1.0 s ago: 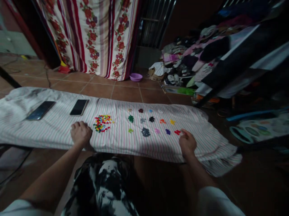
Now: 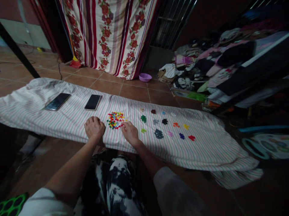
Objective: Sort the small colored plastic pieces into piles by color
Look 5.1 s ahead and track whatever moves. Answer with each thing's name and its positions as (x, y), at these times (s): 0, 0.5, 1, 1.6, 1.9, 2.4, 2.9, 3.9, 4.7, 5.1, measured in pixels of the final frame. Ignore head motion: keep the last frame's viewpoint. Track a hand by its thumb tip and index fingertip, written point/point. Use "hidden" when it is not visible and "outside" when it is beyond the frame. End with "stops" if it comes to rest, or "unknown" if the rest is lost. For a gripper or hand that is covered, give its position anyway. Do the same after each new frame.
small red plastic piece: (122, 125) (125, 124) (186, 134) (195, 141) (195, 141) hidden hidden hidden hidden hidden
small red plastic piece: hidden hidden hidden hidden hidden hidden hidden (124, 121) (164, 131) (193, 139)
right hand: (123, 127)/(121, 126) (126, 127)/(125, 126) (185, 135)/(185, 134) (199, 144)/(196, 141) (201, 143)/(198, 141) (137, 129)/(134, 127) (123, 123)/(120, 120) (124, 122)/(124, 121) unknown

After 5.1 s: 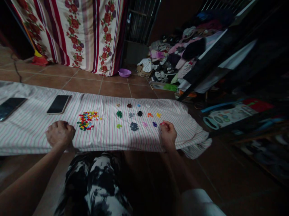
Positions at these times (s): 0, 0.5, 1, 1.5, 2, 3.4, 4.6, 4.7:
small red plastic piece: hidden hidden hidden hidden hidden (97, 122) (162, 124) (162, 124)
right hand: (162, 125)/(163, 123) (168, 128)/(166, 125) (169, 125)/(169, 123) (103, 122)/(101, 120) (93, 120)/(89, 120) (99, 123)/(96, 124) (164, 126)/(162, 124) (163, 126)/(162, 124)

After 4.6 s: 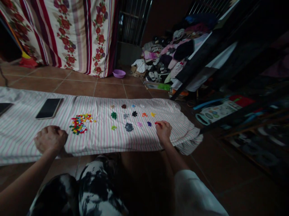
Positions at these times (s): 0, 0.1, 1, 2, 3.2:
right hand: (158, 125)/(156, 123) (157, 125)/(156, 123) (156, 123)/(154, 123) (103, 130)/(98, 128) (91, 129)/(89, 129)

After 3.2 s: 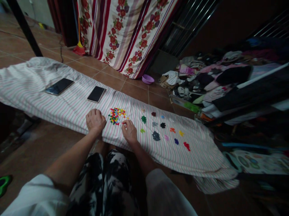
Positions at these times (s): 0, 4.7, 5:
small red plastic piece: (123, 123) (185, 144) (185, 147)
right hand: (124, 125)/(122, 124) (183, 144)/(182, 143) (185, 145)/(183, 143)

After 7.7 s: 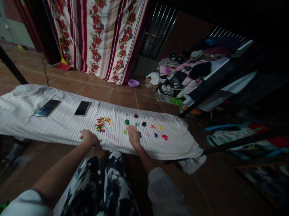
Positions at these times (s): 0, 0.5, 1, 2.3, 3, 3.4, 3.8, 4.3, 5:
small light blue plastic piece: hidden hidden hidden hidden (105, 124) (108, 122) (129, 119) (147, 117) (145, 117)
right hand: (129, 130)/(126, 129) (134, 134)/(133, 132) (134, 133)/(132, 133) (108, 126)/(104, 126) (106, 125)/(104, 126) (110, 127)/(107, 125) (130, 122)/(128, 120) (148, 117)/(145, 116) (147, 117)/(144, 116)

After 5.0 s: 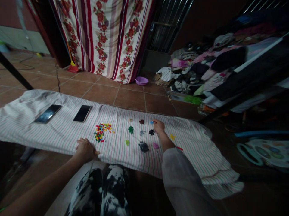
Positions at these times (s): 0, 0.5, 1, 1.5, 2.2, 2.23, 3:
left hand: (99, 151)/(87, 141) (99, 151)/(89, 142) (102, 152)/(91, 142) (105, 151)/(95, 140) (105, 150)/(95, 139) (105, 150)/(95, 140) (101, 152)/(90, 142)
right hand: (155, 123)/(152, 121) (153, 123)/(150, 121) (132, 129)/(128, 127) (104, 140)/(101, 140) stops

